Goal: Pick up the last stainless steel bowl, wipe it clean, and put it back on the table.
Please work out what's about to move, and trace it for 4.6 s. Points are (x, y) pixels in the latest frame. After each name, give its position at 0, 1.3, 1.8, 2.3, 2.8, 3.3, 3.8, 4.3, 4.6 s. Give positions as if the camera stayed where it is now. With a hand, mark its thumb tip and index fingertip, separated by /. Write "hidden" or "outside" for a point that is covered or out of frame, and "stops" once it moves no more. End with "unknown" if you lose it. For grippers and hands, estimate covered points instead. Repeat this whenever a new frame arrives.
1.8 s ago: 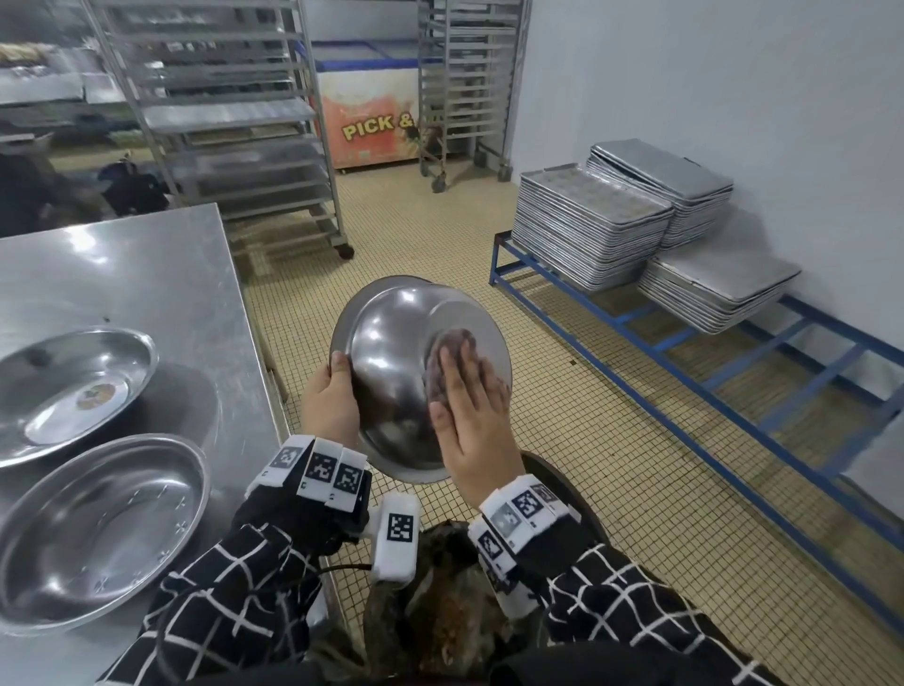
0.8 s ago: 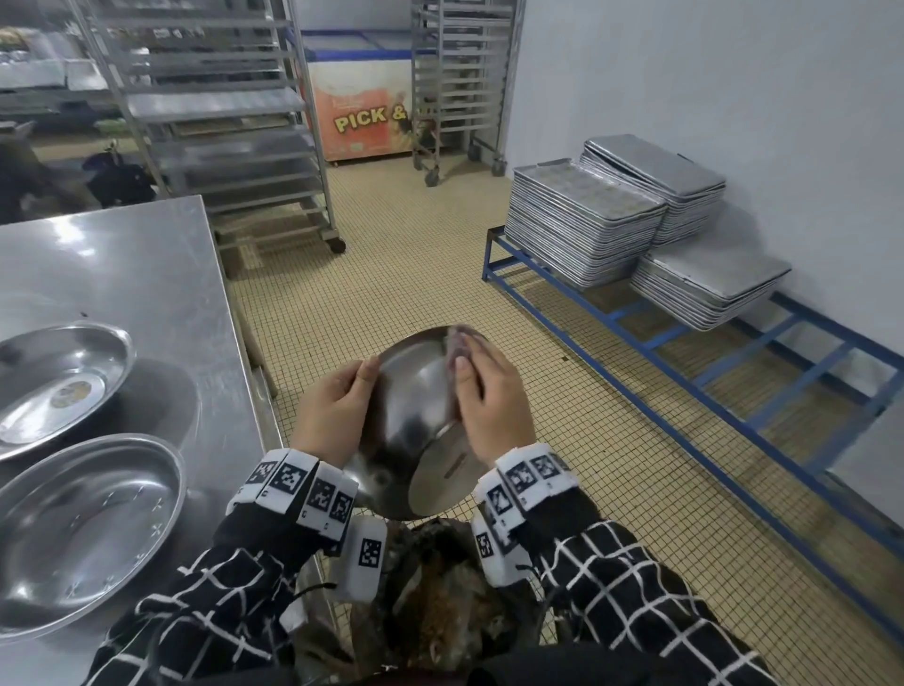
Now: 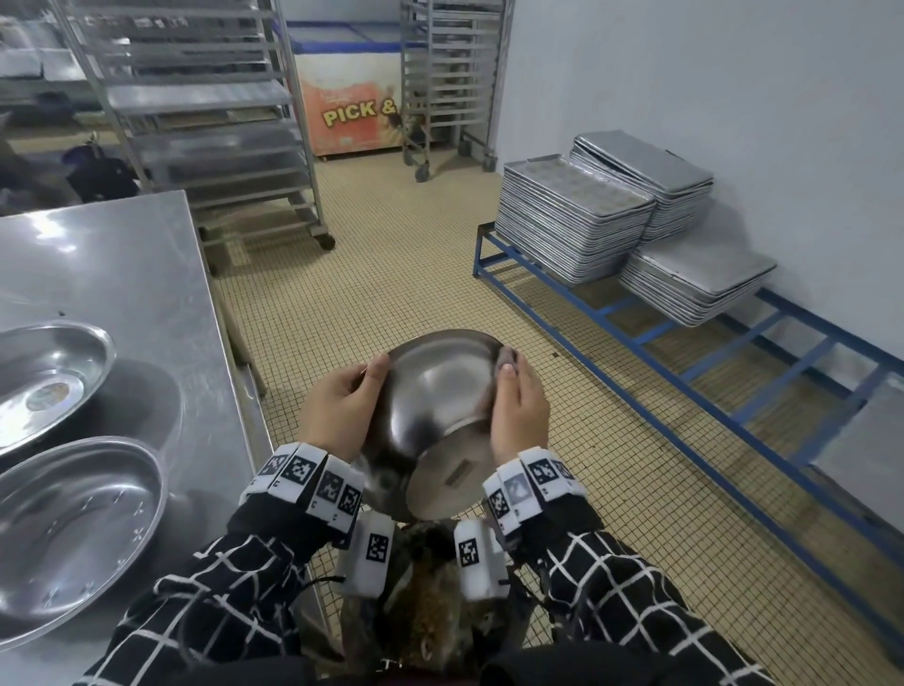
round stainless steel bowl: (435, 423) (413, 449) (406, 433) (408, 437) (402, 421) (416, 428) (422, 462) (417, 456) (418, 454)
small grey-purple cloth: (506, 359) (426, 379) (444, 383) (485, 404) (447, 348) (515, 402) (453, 396) (429, 391) (436, 395)
left hand: (383, 353)/(388, 397) (380, 380)/(383, 411) (358, 369)/(362, 406) (345, 371)/(348, 407) (354, 367)/(363, 399) (332, 392)/(343, 407) (393, 407)/(397, 408) (386, 381)/(386, 415) (390, 372)/(389, 408)
right hand: (508, 370)/(515, 355) (428, 415)/(424, 382) (437, 414)/(434, 391) (493, 407)/(481, 393) (453, 367)/(464, 340) (514, 394)/(504, 395) (457, 400)/(454, 386) (439, 417)/(432, 403) (443, 400)/(448, 385)

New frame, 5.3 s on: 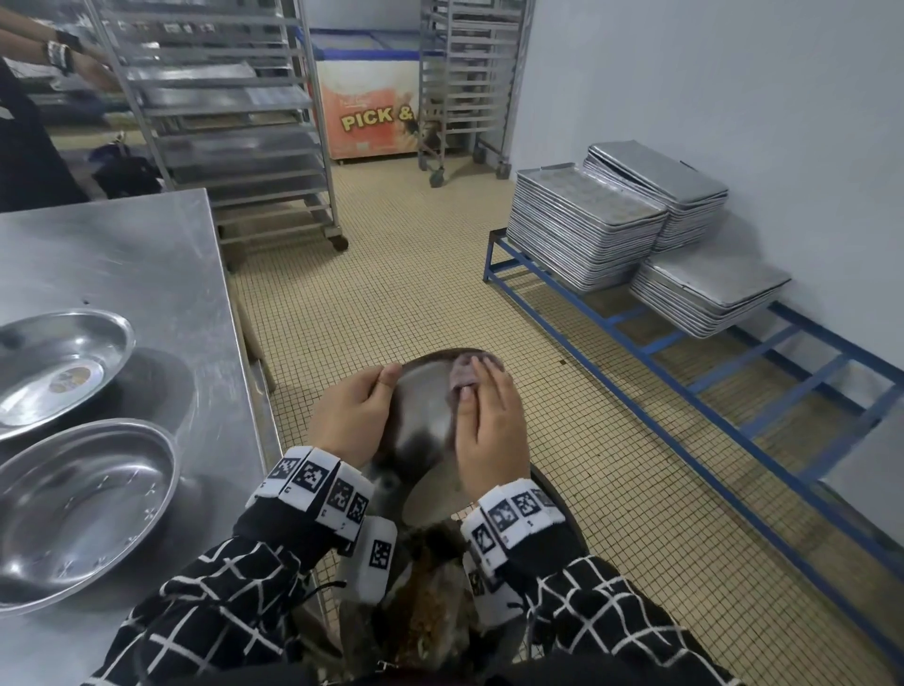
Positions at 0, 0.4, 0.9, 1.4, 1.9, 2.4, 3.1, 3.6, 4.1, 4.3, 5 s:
round stainless steel bowl: (434, 434) (426, 439) (443, 431) (443, 446) (437, 459) (449, 423) (435, 428) (429, 443) (424, 484) (420, 461) (418, 435)
small grey-purple cloth: (465, 372) (447, 391) (541, 400) (523, 383) (479, 386) (521, 362) (514, 367) (533, 405) (441, 406) (466, 398) (494, 390)
left hand: (394, 363)/(400, 398) (393, 364)/(398, 403) (375, 361)/(389, 394) (377, 380)/(383, 373) (409, 377)/(401, 416) (397, 343)/(392, 390) (373, 356)/(380, 399) (353, 381)/(364, 389) (410, 404)/(402, 433) (385, 389)/(382, 422) (357, 358)/(366, 388)
right hand: (466, 390)/(469, 366) (443, 416)/(455, 374) (539, 387)/(522, 399) (523, 385)/(513, 387) (473, 403)/(478, 379) (526, 374)/(518, 364) (524, 379)/(505, 383) (529, 396)/(514, 401) (455, 404)/(455, 390) (467, 410)/(473, 388) (490, 404)/(490, 382)

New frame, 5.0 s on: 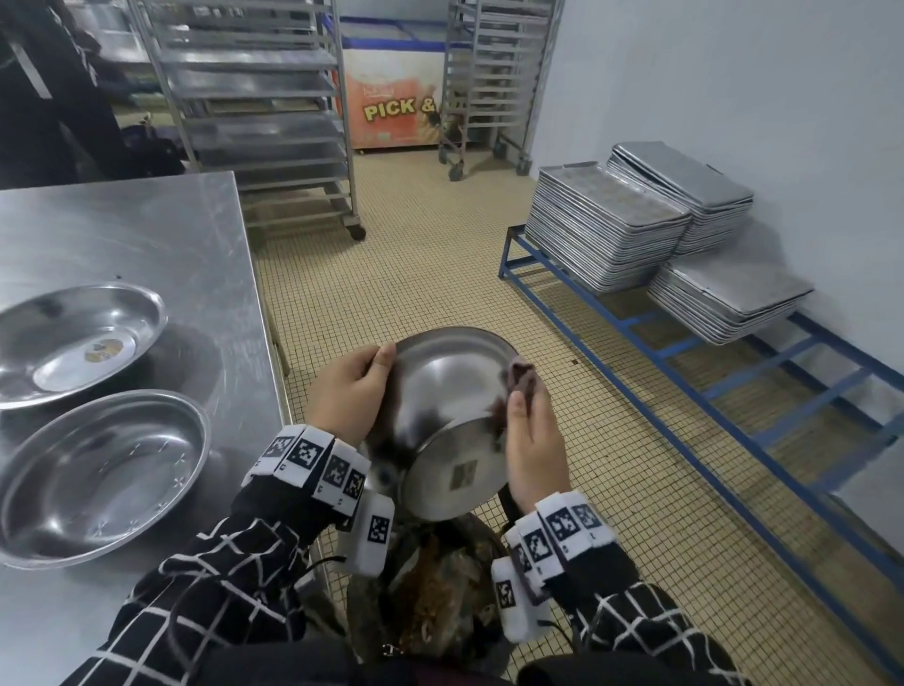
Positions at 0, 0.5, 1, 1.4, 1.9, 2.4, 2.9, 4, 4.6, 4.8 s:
round stainless steel bowl: (445, 420) (438, 421) (448, 434) (453, 470) (439, 431) (434, 422) (464, 425) (469, 338) (495, 325) (498, 322)
small grey-purple cloth: (521, 380) (509, 360) (545, 398) (472, 381) (478, 370) (448, 357) (560, 443) (510, 335) (469, 387) (528, 293)
left hand: (390, 341)/(395, 372) (388, 351)/(393, 386) (380, 377)/(385, 372) (440, 387)/(425, 417) (393, 356)/(405, 393) (398, 350)/(403, 392) (378, 350)/(382, 400) (407, 343)/(390, 304) (427, 321)/(415, 281) (426, 331)/(409, 295)
right hand: (517, 393)/(517, 373) (507, 370)/(505, 371) (546, 391)/(534, 390) (477, 386)/(472, 390) (486, 399)/(493, 376) (435, 386)/(456, 344) (568, 383)/(513, 413) (522, 334)/(522, 326) (484, 384)/(473, 375) (547, 305)/(546, 289)

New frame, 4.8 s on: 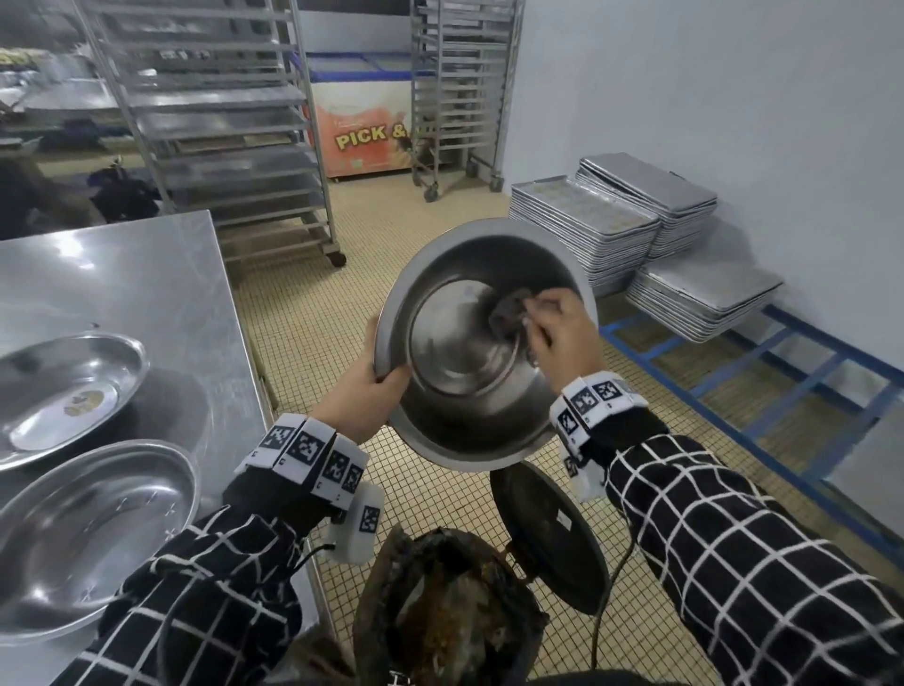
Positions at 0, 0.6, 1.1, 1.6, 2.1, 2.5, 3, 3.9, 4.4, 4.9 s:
round stainless steel bowl: (483, 344) (465, 318) (468, 300) (459, 286) (451, 349) (421, 332) (378, 313) (417, 293) (434, 319) (433, 291)
small grey-purple cloth: (510, 313) (450, 414) (461, 366) (459, 378) (559, 336) (534, 353) (499, 369) (399, 381) (551, 299) (554, 327)
left hand: (413, 359)/(393, 323) (408, 352)/(382, 306) (408, 331)/(381, 289) (399, 326)/(370, 291) (388, 371)/(379, 361) (371, 371)/(341, 337) (351, 378)/(349, 361) (365, 340)/(353, 321) (371, 365)/(370, 355) (394, 355)/(359, 325)
right hand: (529, 323)/(527, 307) (468, 413)/(453, 403) (463, 385)/(457, 360) (464, 388)/(458, 370) (529, 341)/(542, 339) (501, 358)/(516, 357) (490, 360)/(485, 372) (399, 392)/(392, 383) (518, 316)/(549, 286) (519, 329)/(543, 318)

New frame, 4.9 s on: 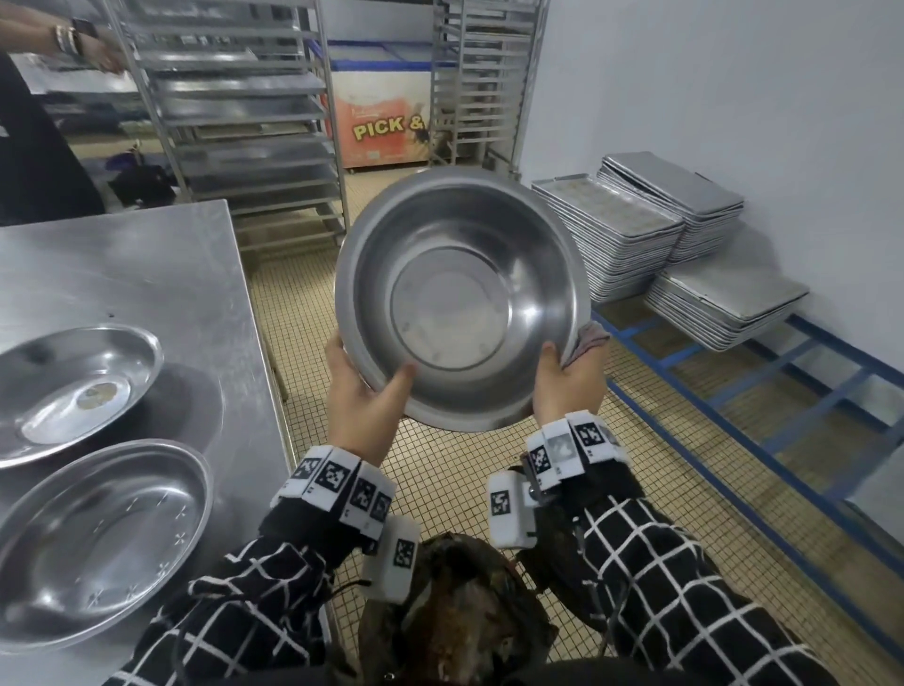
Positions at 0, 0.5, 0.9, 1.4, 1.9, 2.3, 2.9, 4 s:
round stainless steel bowl: (462, 298) (420, 309) (447, 311) (452, 320) (456, 326) (461, 375) (417, 311) (425, 323)
small grey-purple cloth: (588, 341) (529, 377) (406, 398) (499, 336) (543, 339) (581, 353) (518, 416) (437, 406)
left hand: (420, 366)/(383, 332) (376, 375)/(342, 334) (380, 356)/(353, 304) (381, 347)/(366, 294) (389, 358)/(372, 306) (382, 390)/(377, 355) (379, 380)/(370, 362) (366, 354)/(349, 309)
right hand: (550, 341)/(576, 330) (537, 362)/(526, 362) (408, 434)/(396, 386) (468, 380)/(475, 349) (517, 380)/(537, 334) (550, 347)/(557, 345) (549, 370)/(528, 384) (435, 431)/(426, 406)

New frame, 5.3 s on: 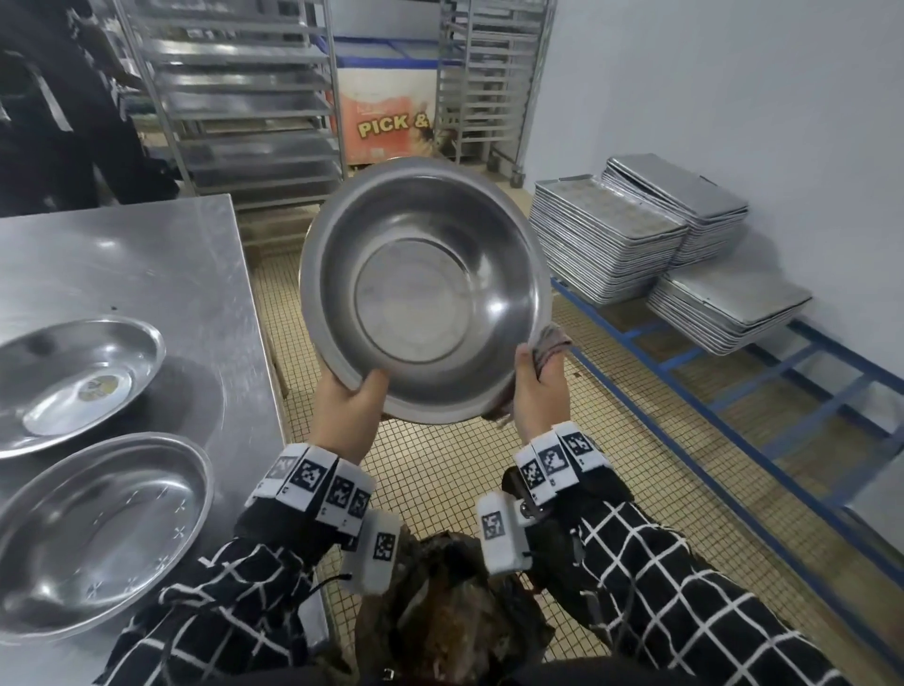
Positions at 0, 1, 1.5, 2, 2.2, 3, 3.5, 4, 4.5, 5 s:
round stainless steel bowl: (425, 290) (432, 363) (434, 382) (454, 426) (452, 417) (453, 450) (462, 337) (452, 355) (481, 327) (451, 356)
small grey-purple cloth: (548, 348) (493, 355) (509, 388) (541, 342) (556, 352) (561, 379) (588, 361) (586, 348) (600, 362) (582, 344)
left hand: (386, 370)/(389, 360) (360, 361)/(369, 361) (360, 384)/(366, 385) (375, 418)/(378, 409) (373, 414)/(374, 403) (363, 390)/(371, 397) (372, 364)/(376, 372) (352, 356)/(361, 361) (407, 378)/(407, 376) (352, 352)/(354, 347)
right hand: (523, 347)/(531, 335) (468, 402)/(475, 357) (494, 425)/(490, 387) (538, 356)/(537, 328) (544, 359)/(546, 358) (542, 383)/(549, 390) (566, 350)/(575, 357) (562, 347)/(565, 354) (573, 352)/(589, 351) (556, 343)/(561, 344)

